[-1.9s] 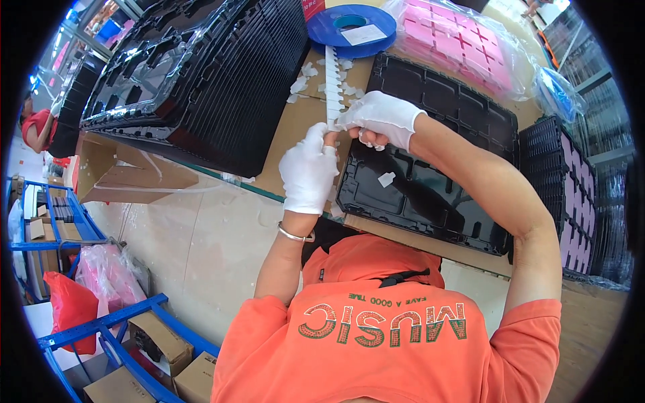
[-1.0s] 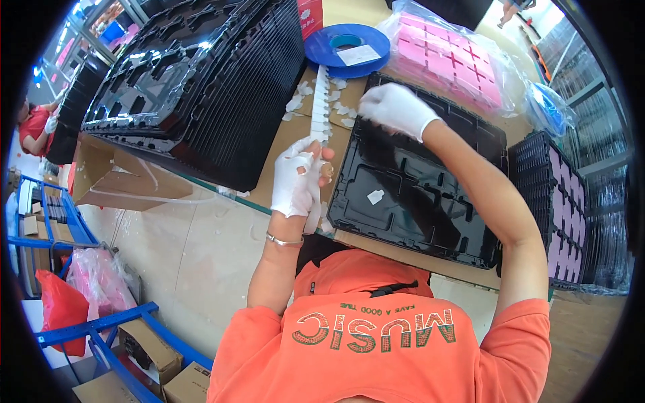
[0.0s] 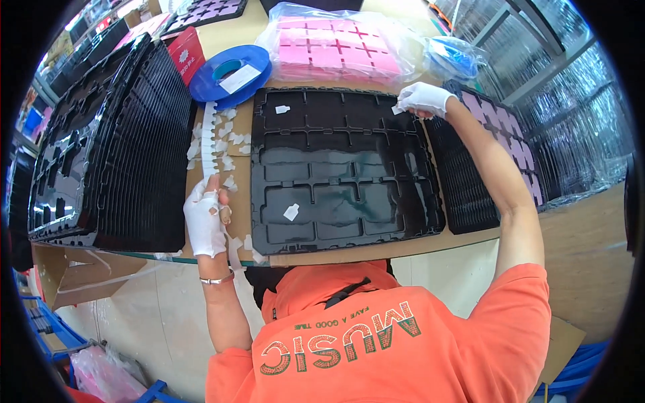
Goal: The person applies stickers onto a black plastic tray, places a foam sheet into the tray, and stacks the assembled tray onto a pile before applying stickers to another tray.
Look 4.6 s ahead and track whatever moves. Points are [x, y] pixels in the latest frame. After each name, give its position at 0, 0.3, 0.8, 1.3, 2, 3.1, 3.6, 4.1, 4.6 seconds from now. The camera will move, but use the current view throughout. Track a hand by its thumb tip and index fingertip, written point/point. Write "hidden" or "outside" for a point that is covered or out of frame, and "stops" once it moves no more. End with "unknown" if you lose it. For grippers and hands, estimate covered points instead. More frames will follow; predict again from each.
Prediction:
white sticker strip: [209, 149] [202, 151] [212, 144] [214, 141] [216, 149] [192, 167] [201, 152] [209, 149] [206, 147]
small white sticker: hidden hidden hidden [224, 163] [257, 144] [408, 197] [405, 202] hidden hidden
left hand: [213, 175]/[223, 180] [207, 180]/[215, 178] [215, 177]/[227, 173] [219, 174]/[231, 173] [218, 190]/[210, 185] [188, 224]/[180, 216] [210, 193]/[194, 193] [214, 183]/[212, 181] [211, 185]/[213, 180]
right hand: [397, 108]/[401, 110] [395, 107]/[408, 106] [224, 159]/[234, 167] [221, 163]/[233, 167] [263, 145]/[278, 148] [424, 192]/[422, 189] [411, 203]/[412, 200] [257, 189]/[240, 179] [235, 185]/[214, 175]

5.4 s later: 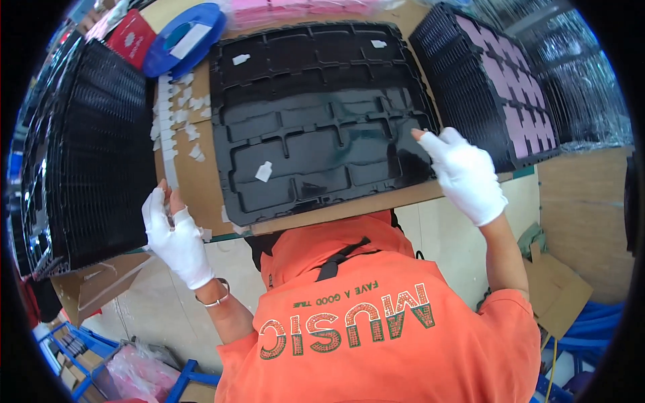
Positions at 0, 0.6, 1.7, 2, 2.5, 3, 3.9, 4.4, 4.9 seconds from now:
white sticker strip: [166, 136] [166, 118] stops
small white sticker: [264, 172] [264, 172] [264, 174] [264, 174] [254, 182] hidden hidden hidden hidden
left hand: [175, 193]/[164, 184] [255, 203]/[248, 193] [242, 186]/[257, 170] [242, 189]/[252, 173] [235, 191]/[241, 181] [237, 66]/[231, 68] [219, 68]/[218, 62] [221, 170]/[220, 166] [244, 63]/[231, 68]
right hand: [444, 157]/[421, 132] [430, 183]/[414, 146] [430, 168]/[434, 150] [430, 169]/[434, 150] [430, 167]/[432, 148] [429, 171]/[433, 151] [430, 168]/[433, 151] [433, 162]/[436, 148] [429, 170]/[433, 152]

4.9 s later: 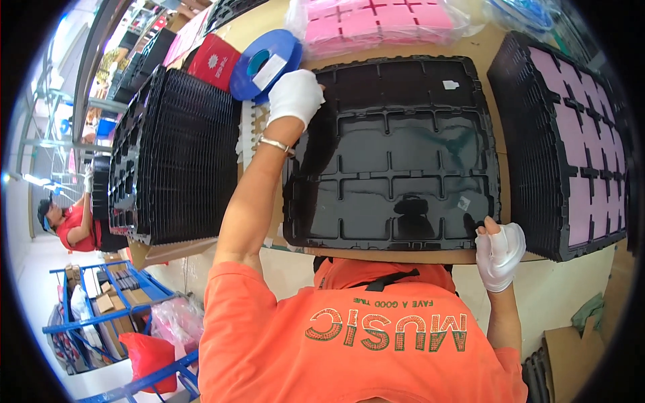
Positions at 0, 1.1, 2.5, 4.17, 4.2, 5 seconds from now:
left hand: [323, 91]/[311, 93] [309, 88]/[307, 94] [315, 94]/[310, 95] [393, 55]/[398, 60] [407, 61]/[409, 64] [438, 83]/[435, 84]

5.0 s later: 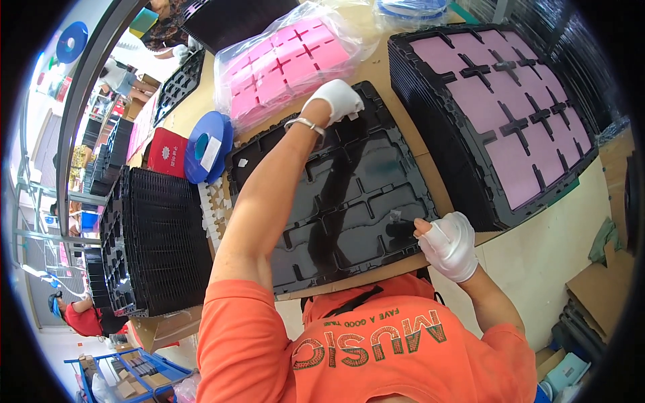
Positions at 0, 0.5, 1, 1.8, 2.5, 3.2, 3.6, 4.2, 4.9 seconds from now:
pink foam sheet: [282, 64] [282, 64] [282, 64] [282, 64] [276, 64] [262, 82] [283, 176] [305, 199] [311, 200]
small white sticker: [353, 115] [250, 150] hidden hidden hidden hidden hidden hidden hidden
left hand: [351, 115]/[350, 117] [241, 148]/[250, 152] [183, 186]/[187, 186] [139, 142]/[137, 140] [235, 99]/[231, 83] [227, 139]/[221, 136] [245, 243]/[243, 240] [268, 272]/[266, 275] [294, 303]/[272, 281]
right hand: [425, 231]/[416, 217] [401, 218]/[396, 204] [254, 157]/[250, 149] [194, 171]/[189, 170] [337, 58]/[337, 58] [348, 59]/[334, 55] [403, 179]/[395, 178] [421, 231]/[412, 228] [433, 233]/[422, 226]

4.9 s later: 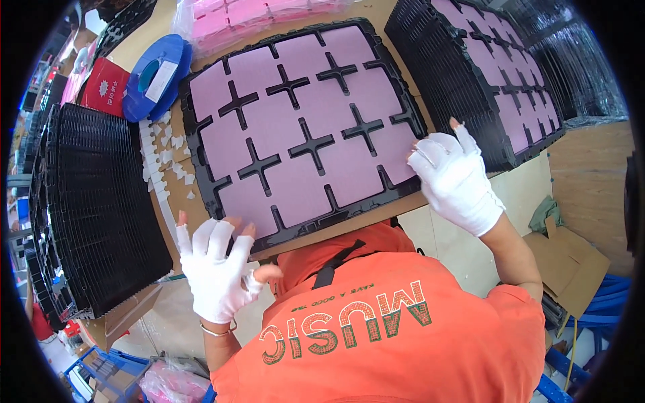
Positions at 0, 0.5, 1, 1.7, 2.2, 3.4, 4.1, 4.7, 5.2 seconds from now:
black plastic tray: [302, 129] [302, 129] [302, 129] [302, 129] [302, 129] [311, 107] [499, 82] [497, 75] [495, 74]
pink foam sheet: [302, 126] [292, 133] [299, 131] [297, 127] [303, 122] [313, 102] [503, 81] [500, 73] [497, 73]
left hand: [280, 260]/[245, 237] [283, 261]/[245, 224] [276, 271]/[243, 235] [200, 118]/[206, 105] [210, 114]/[219, 102] [168, 150]/[174, 155] [451, 61]/[447, 69] [448, 80]/[445, 71] [443, 87]/[442, 76]
right hand: [432, 172]/[423, 163] [423, 176]/[408, 158] [422, 183]/[408, 169] [371, 53]/[357, 52] [355, 50]/[356, 46] [436, 40]/[427, 41] [541, 69]/[537, 70] [539, 63]/[535, 63] [537, 62]/[529, 55]

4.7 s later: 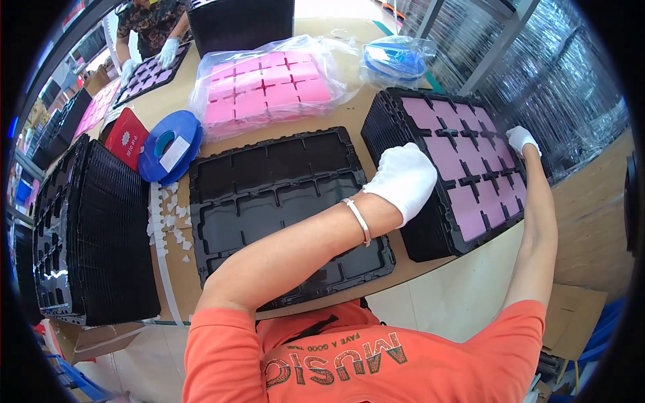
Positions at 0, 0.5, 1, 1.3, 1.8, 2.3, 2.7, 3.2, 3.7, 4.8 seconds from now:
white sticker strip: [158, 230] [158, 230] [143, 203] [152, 228] [137, 243] [147, 268] [156, 260] [151, 268] [155, 263] [152, 260]
blue sticker reel: [169, 147] [169, 147] [169, 147] [169, 147] [168, 150] [171, 162] [166, 148] stops
small white sticker: hidden hidden hidden hidden hidden hidden hidden [187, 285] [205, 277] [233, 279]
left hand: [408, 180]/[407, 172] [404, 186]/[404, 177] [165, 210]/[158, 207] [170, 256]/[154, 254] [167, 260]/[170, 260] [169, 311]/[174, 308] [184, 293]/[192, 290] [192, 292]/[197, 288] [191, 295]/[185, 284] [194, 289]/[194, 282]
right hand: [510, 138]/[507, 139] [508, 137]/[502, 132] [445, 81]/[439, 71] [285, 138]/[274, 133] [174, 165]/[173, 161] [186, 177]/[180, 172] [199, 101]/[196, 96] [189, 281]/[199, 286] [207, 272]/[217, 273] [183, 274]/[193, 277]

